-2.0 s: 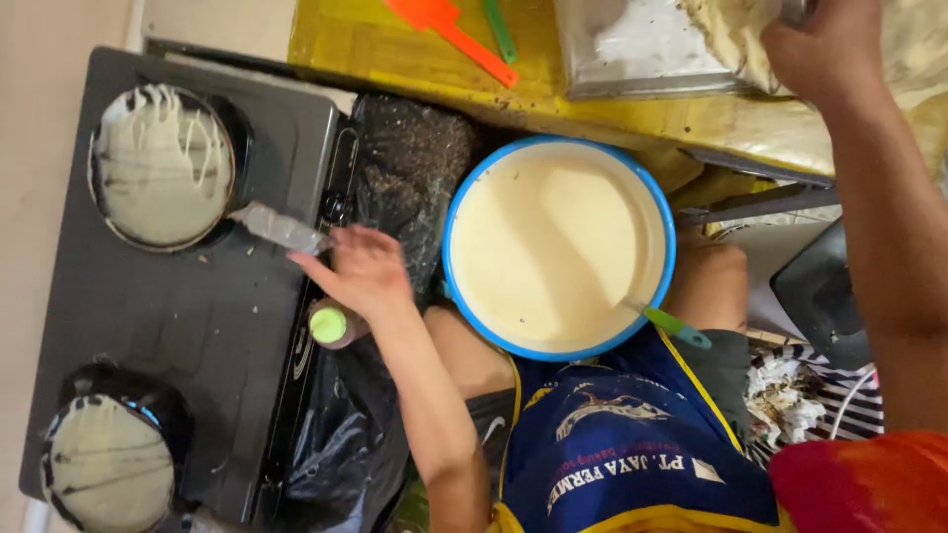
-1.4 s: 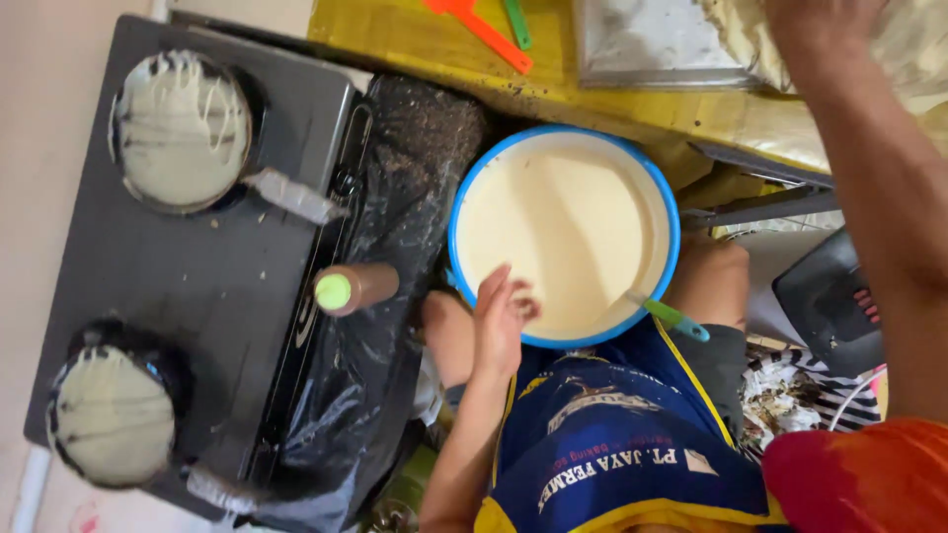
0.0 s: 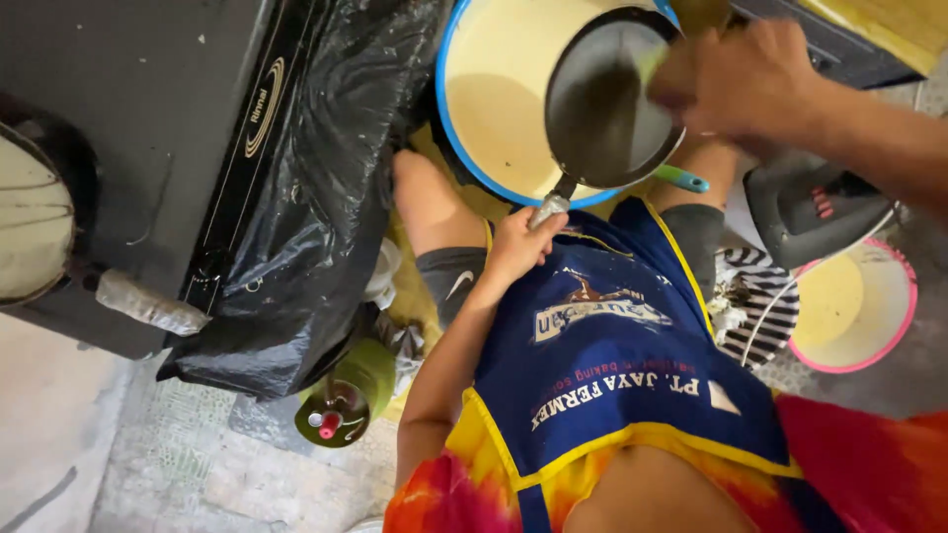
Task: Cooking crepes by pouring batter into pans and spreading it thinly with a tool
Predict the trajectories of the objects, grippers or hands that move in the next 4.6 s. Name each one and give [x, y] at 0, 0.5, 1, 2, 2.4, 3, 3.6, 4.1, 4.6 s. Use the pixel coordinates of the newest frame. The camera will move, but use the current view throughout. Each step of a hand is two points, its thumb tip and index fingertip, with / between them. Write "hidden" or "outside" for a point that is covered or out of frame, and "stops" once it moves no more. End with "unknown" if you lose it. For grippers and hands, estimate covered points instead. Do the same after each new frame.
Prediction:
black frying pan with wrapped handle: [616, 98] [539, 70] [123, 173] [525, 64] [525, 49] [497, 49] [576, 90] [604, 70] [633, 60]
brown squeeze bottle with green cap: [684, 77] [688, 106] [307, 74] [299, 82] stops
ladle with green handle: [677, 176] [677, 176] [677, 176] [711, 84] [621, 75] [610, 21] [637, 64] [689, 52] [660, 30]
left hand: [560, 215]/[550, 230] [508, 214]/[504, 228] [361, 307]/[355, 301] [473, 178]/[445, 186] [479, 148]/[476, 171] [494, 186]/[508, 191] [525, 157]/[520, 177] [534, 197]/[527, 203] [546, 200]/[549, 208]
right hand: [686, 121]/[695, 92] [630, 121]/[685, 74] [293, 123]/[300, 42] [800, 116]/[793, 75] [707, 121]/[702, 82] [723, 65]/[693, 45] [711, 136]/[714, 87] [756, 143]/[762, 93] [727, 121]/[731, 68]

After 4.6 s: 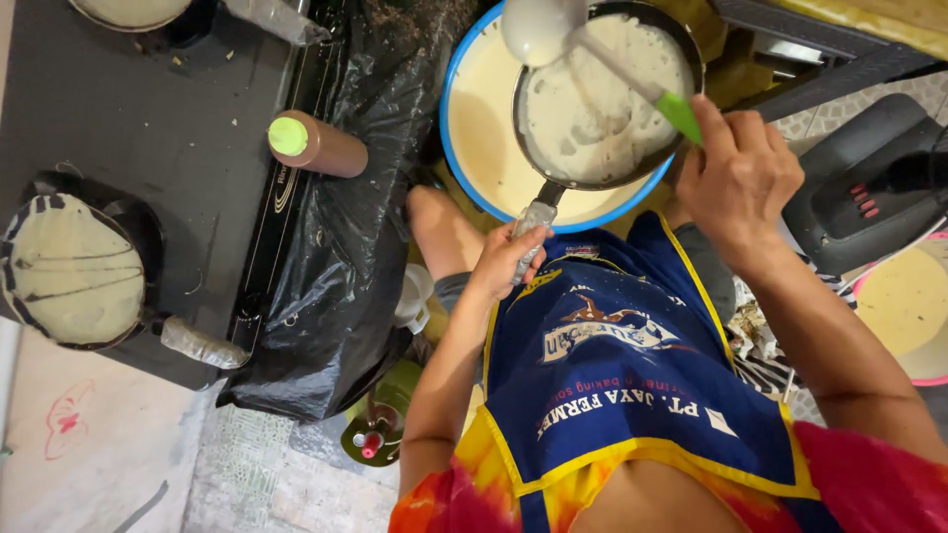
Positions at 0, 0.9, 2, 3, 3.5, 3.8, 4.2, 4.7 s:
black frying pan with wrapped handle: [74, 269] [74, 269] [115, 311] hidden hidden outside [214, 234] [366, 186]
black frying pan with wrapped handle: [607, 96] [535, 111] [300, 108] [81, 264] [91, 260] stops
brown squeeze bottle with green cap: [318, 145] [318, 145] [318, 145] [318, 145] [318, 145] [318, 145] [318, 145] [441, 133]
ladle with green handle: [622, 71] [629, 182] hidden [648, 202] stops
left hand: [541, 230]/[547, 236] [465, 228]/[452, 214] [287, 276]/[297, 275] [162, 341]/[183, 334] unknown
right hand: [705, 146]/[699, 97] [661, 207]/[664, 191] [56, 393]/[84, 393] outside unknown

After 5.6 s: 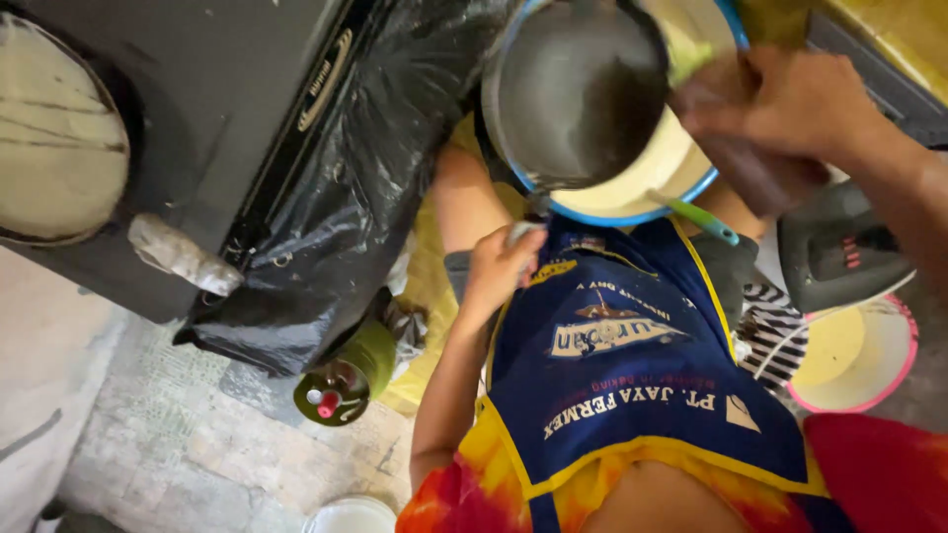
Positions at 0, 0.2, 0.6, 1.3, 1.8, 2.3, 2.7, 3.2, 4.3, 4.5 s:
black frying pan with wrapped handle: [578, 92] [337, 81] [267, 130] [569, 83] [589, 65] [547, 47] [588, 33] [637, 93] [622, 70] [612, 90]
brown squeeze bottle with green cap: [741, 130] [579, 49] [501, 53] [381, 59] stops
ladle with green handle: [693, 215] [693, 215] [721, 183] [779, 116] [696, 112] [712, 44] [708, 102] [700, 89] [724, 138] [704, 162]
left hand: [539, 232]/[540, 242] [438, 260]/[443, 264] [438, 303]/[427, 302] [529, 203]/[494, 220] [540, 160]/[519, 191] [510, 168]/[523, 193] [577, 167]/[583, 189] [596, 182]/[571, 205] [539, 202]/[515, 185] [535, 190]/[516, 192]
right hand: [681, 117]/[746, 83] [543, 83]/[567, 51] [462, 155]/[472, 65] [854, 170]/[850, 162] [784, 183]/[787, 141] [773, 130]/[789, 75] [779, 185]/[794, 143] [757, 167]/[761, 131] [772, 192]/[777, 176] [749, 193]/[763, 184]

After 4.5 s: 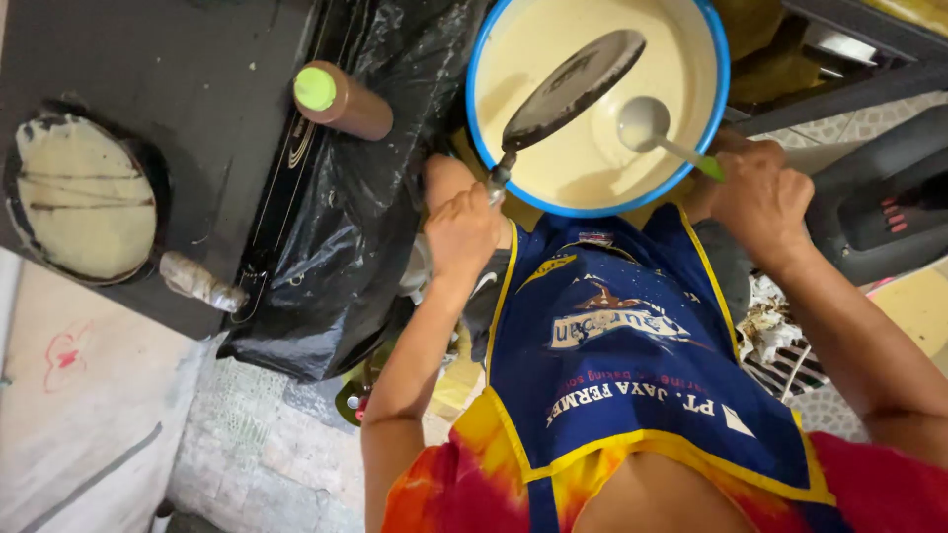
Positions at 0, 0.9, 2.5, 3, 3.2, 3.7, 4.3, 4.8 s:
black frying pan with wrapped handle: hidden hidden hidden hidden hidden outside [242, 170] [622, 118]
black frying pan with wrapped handle: [575, 90] [548, 93] outside stops
brown squeeze bottle with green cap: [344, 102] [344, 102] [344, 102] [344, 102] [344, 102] [344, 102] [424, 60] [691, 86]
ladle with green handle: [674, 147] [680, 195] stops
left hand: [500, 196]/[480, 200] [506, 188]/[489, 198] [329, 54]/[391, 31] [427, 143]/[460, 130] [452, 149]/[479, 136] [563, 133]/[520, 88] [371, 284]/[376, 294] [571, 233]/[557, 254]
right hand: [725, 171]/[740, 160] [467, 59]/[473, 40] outside unknown

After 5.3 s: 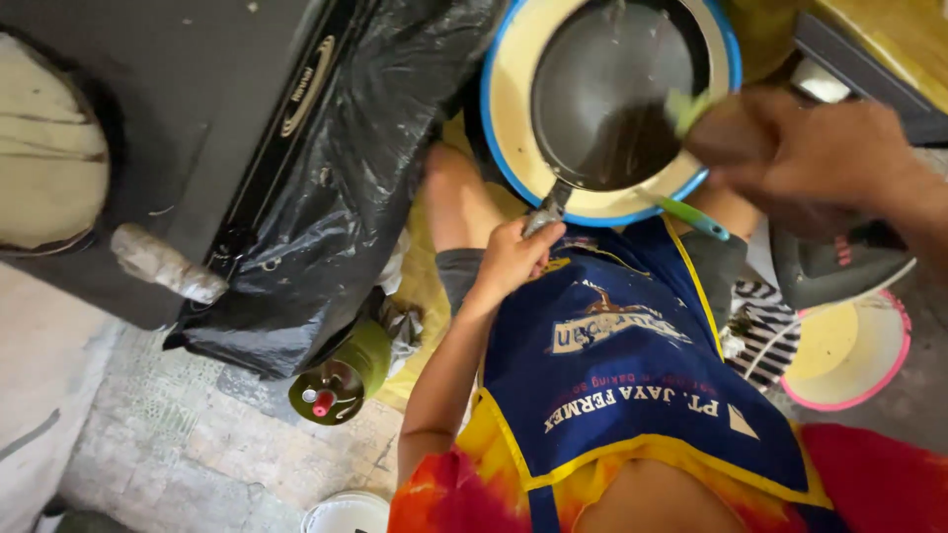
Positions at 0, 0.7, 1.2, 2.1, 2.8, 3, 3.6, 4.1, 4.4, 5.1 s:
black frying pan with wrapped handle: [619, 92] [122, 169] [554, 24] [575, 97] [586, 68] [553, 48] [599, 53] [657, 120] [667, 94] [649, 98]
brown squeeze bottle with green cap: [748, 148] [372, 56] stops
ladle with green handle: [687, 213] [687, 213] [687, 213] [754, 116] [690, 98] [710, 50] [676, 121] [683, 108] [755, 102] [757, 84]
left hand: [558, 226]/[542, 248] [365, 297]/[379, 305] [541, 220]/[536, 245] [517, 208]/[483, 229] [531, 154]/[523, 188] [507, 153]/[509, 186] [573, 183]/[572, 208] [588, 203]/[566, 224] [577, 222]/[562, 230] [561, 217]/[543, 232]
right hand: [707, 173]/[748, 90] [399, 192]/[416, 119] unknown

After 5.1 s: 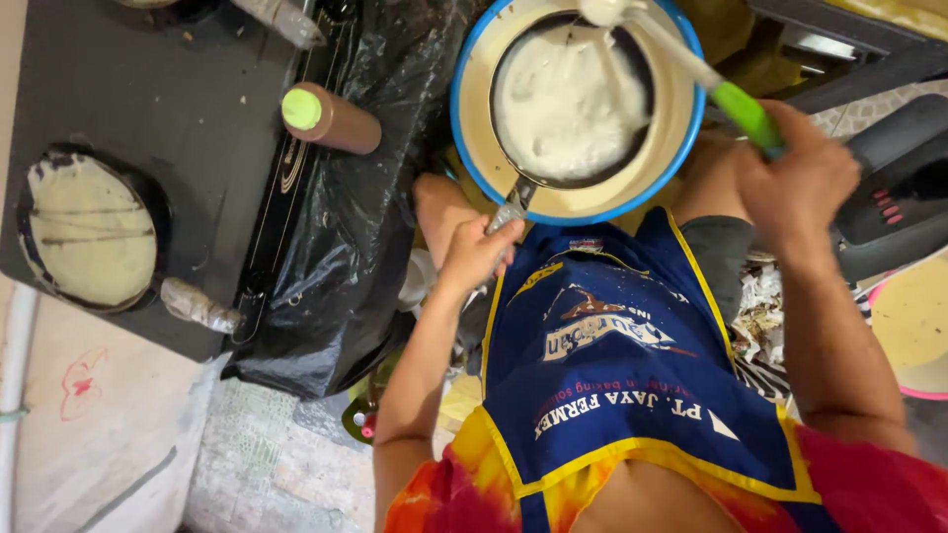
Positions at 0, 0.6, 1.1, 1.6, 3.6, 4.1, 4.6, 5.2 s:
black frying pan with wrapped handle: [572, 101] [546, 119] [532, 112] [446, 127] [112, 232] stops
black frying pan with wrapped handle: [90, 231] [90, 231] [90, 231] [115, 305] hidden [389, 1] [234, 261] [566, 140]
brown squeeze bottle with green cap: [332, 118] [332, 118] [332, 118] [332, 118] [332, 118] [332, 118] [347, 114] [645, 102]
ladle with green handle: [689, 62] [651, 168] [641, 196] [680, 199] stops
left hand: [518, 222]/[509, 239] [469, 221]/[466, 214] [483, 219]/[478, 224] [446, 246]/[452, 250] [389, 262]/[413, 264] [556, 194]/[508, 143] [390, 335]/[388, 343] [558, 244]/[547, 266]
right hand: [747, 147]/[761, 102] [687, 190]/[695, 166] [610, 217]/[638, 197] [200, 306]/[225, 300] unknown

